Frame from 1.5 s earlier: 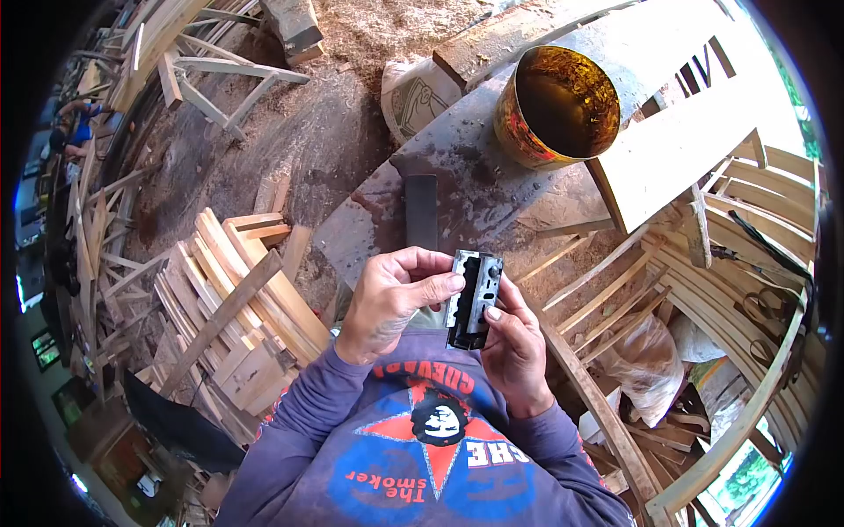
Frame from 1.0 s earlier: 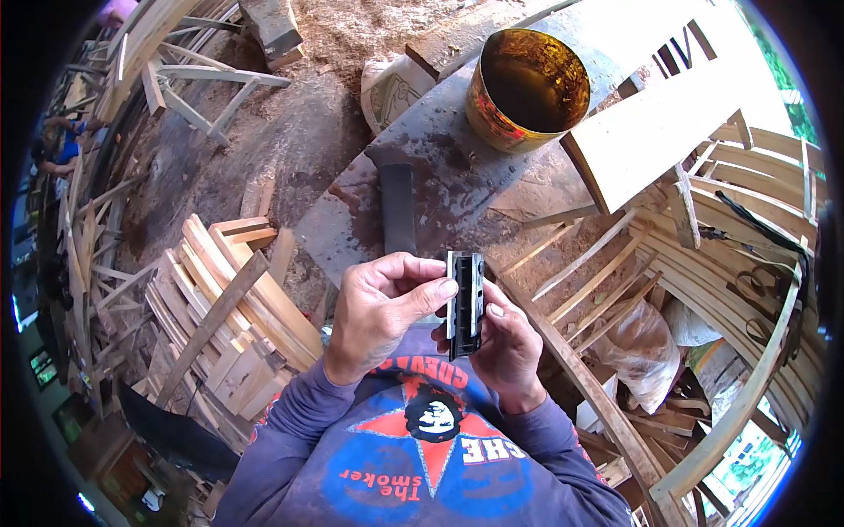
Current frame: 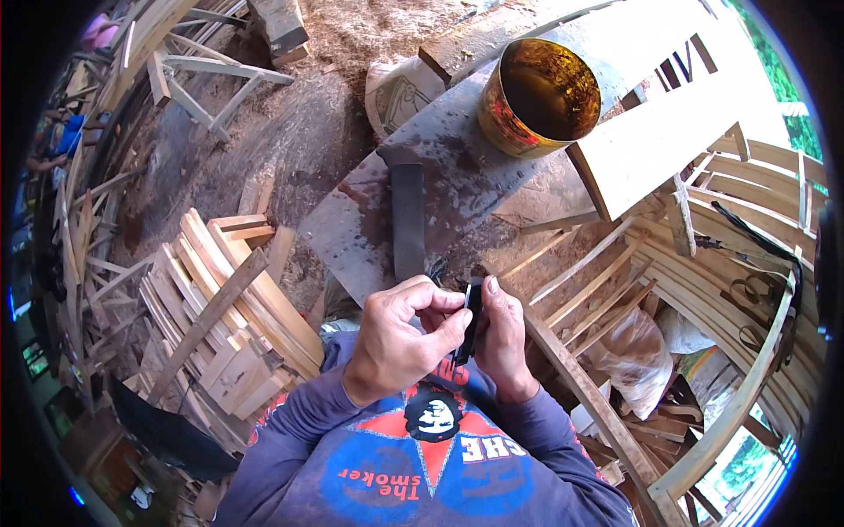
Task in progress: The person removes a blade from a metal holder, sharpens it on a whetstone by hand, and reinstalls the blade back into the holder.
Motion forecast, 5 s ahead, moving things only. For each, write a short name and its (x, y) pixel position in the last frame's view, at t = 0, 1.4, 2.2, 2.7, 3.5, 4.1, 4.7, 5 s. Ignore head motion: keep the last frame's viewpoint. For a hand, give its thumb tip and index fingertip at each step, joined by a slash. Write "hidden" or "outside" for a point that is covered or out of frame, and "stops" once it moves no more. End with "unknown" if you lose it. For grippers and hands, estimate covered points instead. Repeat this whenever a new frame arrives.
black and silver planer blade holder: (468, 320) (459, 318) (453, 328) (460, 328) (462, 318) (539, 227) (540, 107) (558, 89)
left hand: (463, 318)/(462, 308) (442, 293)/(443, 284) (446, 314)/(436, 295) (449, 312)/(440, 291) (445, 336)/(444, 282) (424, 296)/(424, 257) (293, 255)/(295, 237) (348, 223)/(355, 210)
right hand: (492, 276)/(457, 297) (487, 286)/(450, 297) (481, 294)/(443, 302) (486, 291)/(448, 308) (485, 289)/(453, 294) (577, 210)/(530, 194) (529, 97)/(538, 101) (575, 72)/(557, 81)

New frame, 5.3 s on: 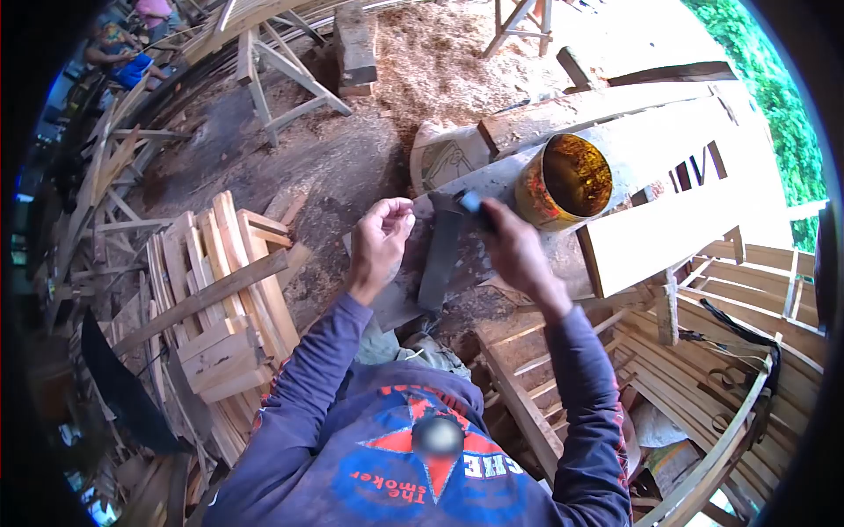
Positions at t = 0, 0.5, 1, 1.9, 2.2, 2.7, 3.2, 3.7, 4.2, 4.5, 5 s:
black and silver planer blade holder: (477, 211) (432, 253) (435, 258) (436, 230) (436, 231) (437, 236) (433, 263) (440, 221) (439, 240) (437, 248) (440, 250)
left hand: (412, 219)/(410, 205) (421, 265)/(433, 249) (424, 273)/(435, 251) (420, 249)/(438, 226) (421, 247)/(438, 227) (419, 254)/(436, 232) (421, 278)/(437, 255) (426, 242)/(438, 225) (425, 263)/(437, 245) stops
right hand: (486, 233)/(483, 201) (442, 280)/(437, 256) (440, 279)/(444, 253) (451, 263)/(445, 234) (451, 260)/(444, 232) (451, 263)/(444, 235) (449, 286)/(440, 257) (454, 249)/(446, 223) (453, 268)/(444, 242) stops

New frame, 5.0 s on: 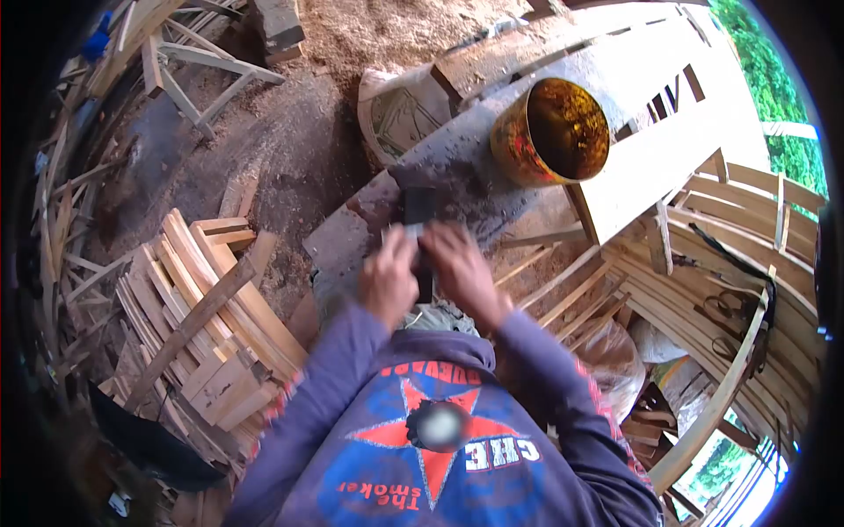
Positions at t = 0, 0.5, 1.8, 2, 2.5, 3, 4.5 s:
black and silver planer blade holder: (417, 237) (413, 207) (416, 208) (416, 264) (414, 209) (417, 254) (433, 245)
left hand: (405, 256)/(411, 235) (399, 228)/(407, 207) (405, 236)/(412, 218) (412, 271)/(419, 252) (405, 223)/(413, 206) (409, 268)/(419, 251) (417, 261)/(434, 248)
right hand: (436, 257)/(422, 234) (430, 225)/(418, 199) (433, 235)/(426, 214) (431, 277)/(427, 252) (430, 234)/(423, 205) (433, 277)/(429, 249) (445, 274)/(443, 249)

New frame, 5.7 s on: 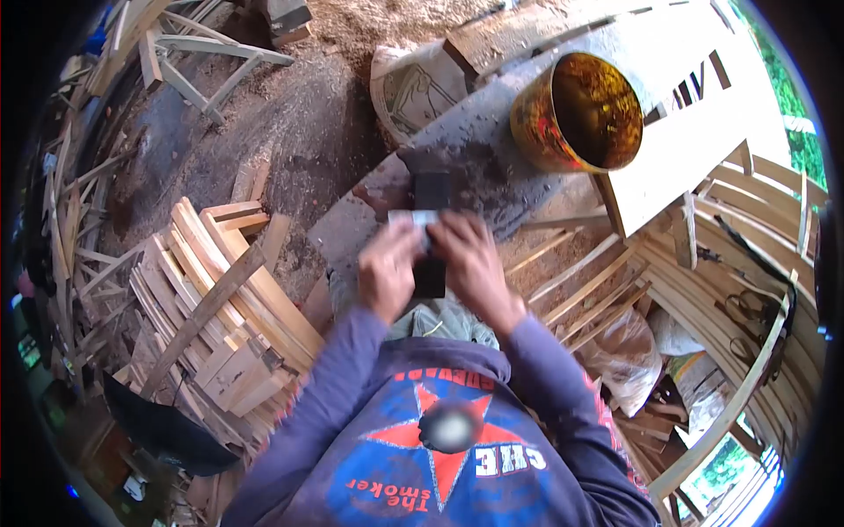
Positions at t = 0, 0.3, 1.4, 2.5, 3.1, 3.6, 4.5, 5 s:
black and silver planer blade holder: (422, 225) (416, 227) (419, 200) (440, 245) (445, 247) (458, 192) (492, 335) (499, 369)
left hand: (414, 248)/(417, 230) (413, 246)/(413, 229) (409, 216)/(410, 201) (429, 260)/(435, 247) (431, 265)/(442, 252) (452, 203)/(456, 189) (456, 307)/(467, 322) (494, 359)/(484, 366)
right hand: (446, 252)/(433, 223) (446, 245)/(430, 218) (443, 217)/(423, 188) (456, 269)/(453, 241) (458, 275)/(456, 247) (468, 218)/(469, 188) (516, 339)/(479, 332) (517, 373)/(484, 344)

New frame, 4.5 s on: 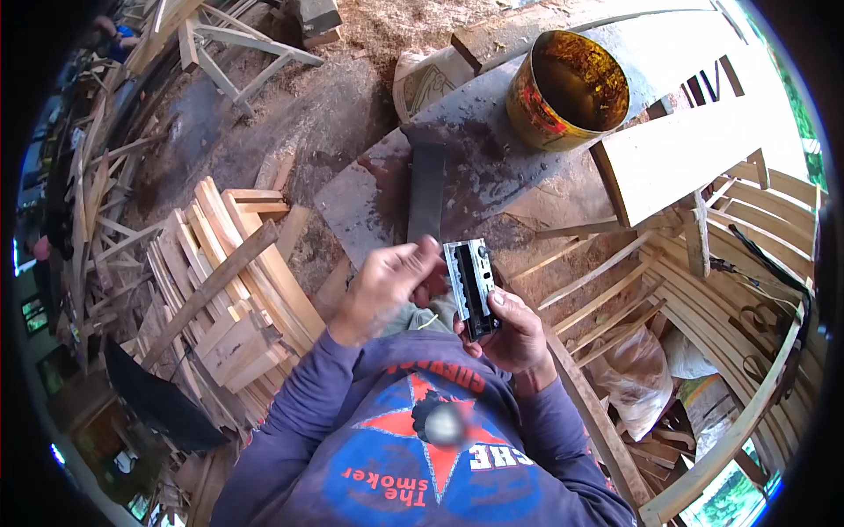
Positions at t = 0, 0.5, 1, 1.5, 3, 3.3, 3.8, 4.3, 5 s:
black and silver planer blade holder: (472, 287) (478, 324) (472, 332) (457, 327) (449, 315) (452, 309) (456, 305) (455, 308) (444, 311)
left hand: (431, 242)/(447, 272) (469, 306)/(461, 318) (458, 286)/(443, 315) (436, 268)/(427, 295) (432, 278)/(446, 278) (435, 274)/(449, 273) (438, 264)/(455, 264) (435, 307)/(444, 251) (424, 295)/(439, 259)
right hand: (497, 292)/(460, 284) (497, 330)/(465, 301) (491, 343)/(455, 316) (482, 334)/(445, 314) (475, 309)/(418, 315) (477, 304)/(423, 312) (483, 297)/(428, 304) (487, 308)/(435, 308) (479, 308)/(427, 302)

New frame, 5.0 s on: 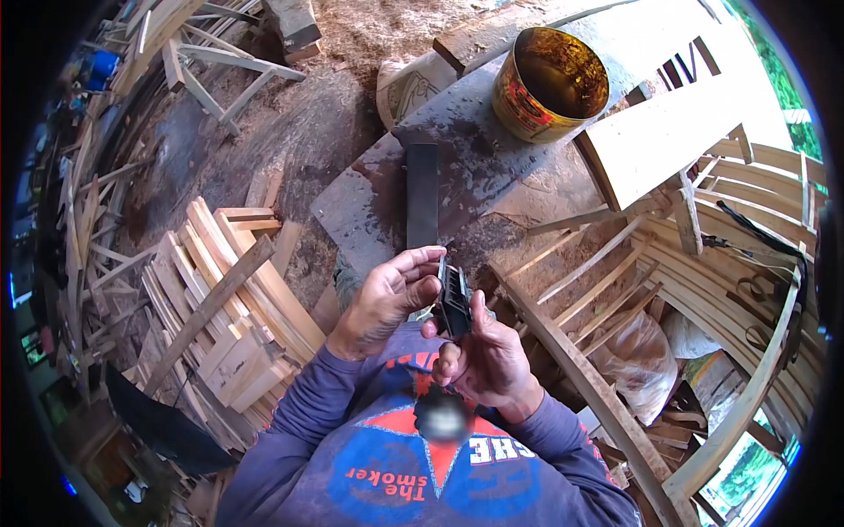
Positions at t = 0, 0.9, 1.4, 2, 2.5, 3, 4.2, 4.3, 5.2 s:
black and silver planer blade holder: (452, 300) (434, 307) (417, 327) (435, 319) (444, 333) (437, 342) (431, 345) (430, 338) (416, 215)
left hand: (434, 284)/(442, 252) (434, 323)/(428, 286) (437, 279)/(421, 233) (416, 251)/(436, 251) (424, 280)/(439, 276) (416, 295)/(433, 279) (436, 287)/(426, 248) (425, 274)/(418, 241) (403, 223)/(394, 196)
right hand: (486, 294)/(435, 292) (433, 342)/(413, 312) (426, 353)/(402, 341) (458, 342)/(412, 341) (475, 350)/(432, 354) (465, 361)/(414, 356) (442, 362)/(414, 348) (444, 354)/(415, 341) (434, 239)/(425, 207)

